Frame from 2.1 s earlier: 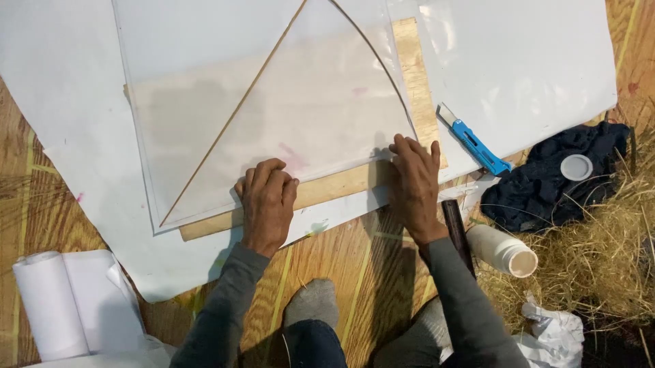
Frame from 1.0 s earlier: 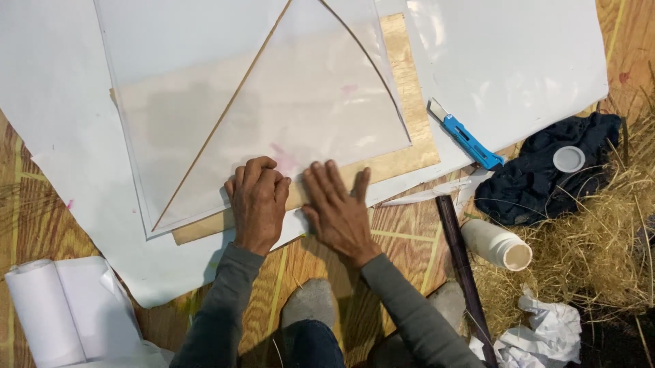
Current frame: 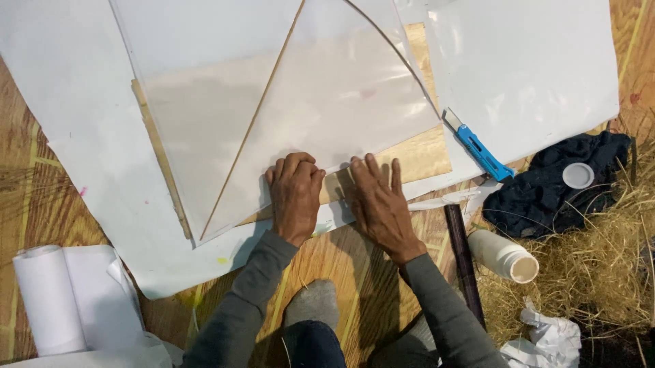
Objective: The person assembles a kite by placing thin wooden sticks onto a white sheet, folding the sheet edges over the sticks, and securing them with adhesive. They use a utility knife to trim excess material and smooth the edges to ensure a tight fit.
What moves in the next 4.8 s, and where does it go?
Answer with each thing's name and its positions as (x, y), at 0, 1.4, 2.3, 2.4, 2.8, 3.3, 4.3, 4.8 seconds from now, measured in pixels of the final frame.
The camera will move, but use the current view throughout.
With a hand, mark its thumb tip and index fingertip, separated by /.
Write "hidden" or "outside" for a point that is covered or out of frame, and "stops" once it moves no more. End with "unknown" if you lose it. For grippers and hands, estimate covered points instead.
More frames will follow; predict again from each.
left hand: (325, 168)/(318, 175) (269, 201)/(259, 208) (221, 230)/(221, 230) (220, 231)/(219, 226) (224, 227)/(224, 220) (216, 224)/(223, 219) (218, 219)/(218, 211) (190, 214)/(184, 200)
right hand: (352, 195)/(353, 162) (287, 227)/(279, 197) (370, 174)/(380, 139) (371, 172)/(383, 137) (375, 166)/(388, 131) (376, 164)/(388, 129) (245, 246)/(222, 225) (238, 238)/(217, 215)

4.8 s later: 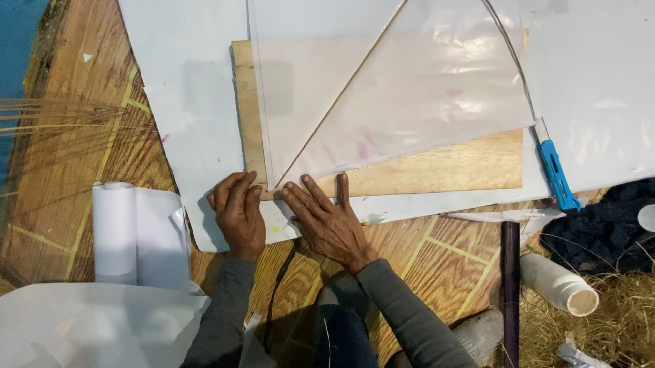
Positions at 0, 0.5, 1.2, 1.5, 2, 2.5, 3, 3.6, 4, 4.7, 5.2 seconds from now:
translucent white kite with thin wooden sticks: (375, 44) (378, 42) (374, 42) (377, 42) (380, 39) (392, 28) (391, 20) (384, 28) (377, 31) (381, 33) (393, 20)
left hand: (259, 183)/(256, 168) (270, 179)/(254, 160) (278, 178)/(252, 158) (280, 180)/(254, 159) (279, 183)/(253, 161) (283, 184)/(257, 162) (282, 188)/(257, 165) (276, 181)/(253, 160) (275, 186)/(256, 166) (314, 205)/(279, 181) (302, 132)/(261, 111)
right hand: (294, 216)/(282, 189) (293, 215)/(282, 188) (294, 218)/(286, 186) (347, 195)/(352, 157) (298, 164)/(306, 122) (379, 112)/(390, 65) (456, 75)/(488, 34) (270, 146)/(270, 104) (425, 107)/(445, 62) (432, 107)/(453, 63) (448, 104)/(470, 60)

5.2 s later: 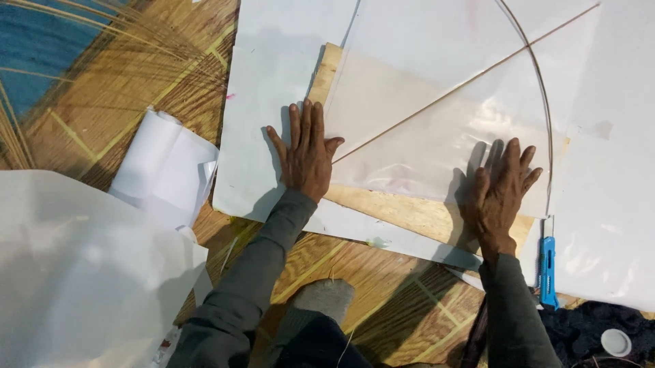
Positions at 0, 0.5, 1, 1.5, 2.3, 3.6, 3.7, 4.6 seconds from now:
translucent white kite with thin wooden sticks: (467, 82) (477, 81) (476, 90) (473, 96) (472, 105) (468, 104) (457, 102) (443, 93)
left hand: (342, 139)/(318, 106) (339, 141)/(320, 108) (340, 140)/(326, 113) (337, 140)/(321, 112) (386, 191)/(372, 147) (369, 182)/(351, 144) (372, 185)/(354, 144) (382, 187)/(363, 148)
right hand: (481, 170)/(512, 142) (335, 141)/(358, 110) (448, 166)/(477, 137) (557, 192)/(594, 172) (415, 167)/(438, 137) (551, 228)/(602, 218) (618, 236)/(649, 228) (595, 199)/(611, 180)

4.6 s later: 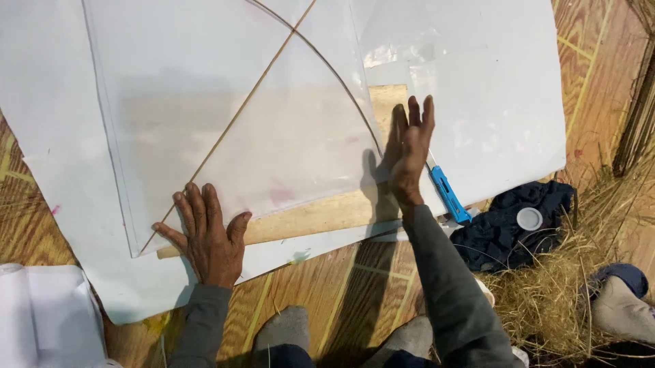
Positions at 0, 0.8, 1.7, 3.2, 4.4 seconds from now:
translucent white kite with thin wooden sticks: (250, 95) (237, 101) (244, 103) (254, 74) (276, 77)
left hand: (247, 212)/(209, 185) (242, 214)/(204, 186) (242, 216)/(201, 189) (200, 228)/(159, 208) (277, 248)/(278, 249)
right hand: (418, 126)/(430, 97) (317, 144)/(332, 104) (348, 142)/(364, 108) (223, 210)/(248, 165) (284, 235)/(305, 223)

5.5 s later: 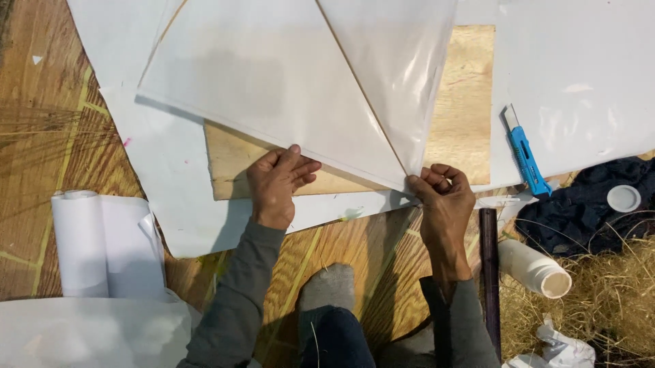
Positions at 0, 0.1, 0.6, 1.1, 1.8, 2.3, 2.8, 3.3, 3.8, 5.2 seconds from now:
translucent white kite with thin wooden sticks: (325, 22) (311, 22) (290, 24) (295, 28) (299, 30) (300, 32) (299, 34) (299, 34) (298, 33) (308, 40)
left hand: (293, 145)/(293, 158) (300, 157)/(300, 169) (341, 164)/(345, 172) (387, 168)/(383, 168) (412, 177)/(405, 164) (406, 158)/(400, 159) (403, 151)/(400, 154) (400, 153)/(399, 155) (387, 160)/(377, 162) (331, 156)/(322, 159)
right hand: (410, 177)/(438, 167) (423, 168)/(450, 160) (435, 150)/(462, 141) (444, 156)/(472, 142) (441, 159)/(452, 142) (442, 162)/(451, 142) (441, 161)/(460, 137) (412, 191)/(425, 164) (407, 186)/(428, 156) (377, 187)/(403, 152)

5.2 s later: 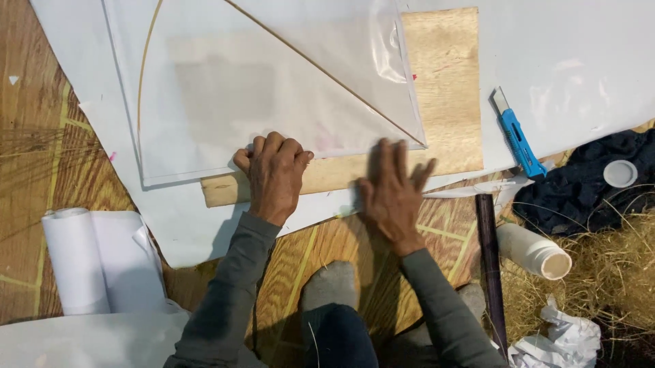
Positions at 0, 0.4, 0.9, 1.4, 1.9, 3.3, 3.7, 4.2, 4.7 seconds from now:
translucent white kite with thin wooden sticks: (273, 35) (257, 33) (260, 33) (254, 32) (285, 18) (311, 13) (310, 8) stops
left hand: (310, 151)/(302, 155) (345, 142)/(336, 148) (307, 161)/(295, 167) (291, 161)/(280, 169) (325, 154)/(311, 156) (259, 178)/(252, 176) (246, 181)/(246, 176) (246, 176)/(246, 177) (245, 180)/(234, 175)
right hand: (360, 179)/(385, 140) (350, 180)/(366, 141) (348, 177)/(358, 139) (292, 201)/(297, 159) (407, 143)/(431, 102) (343, 173)/(342, 138) stops

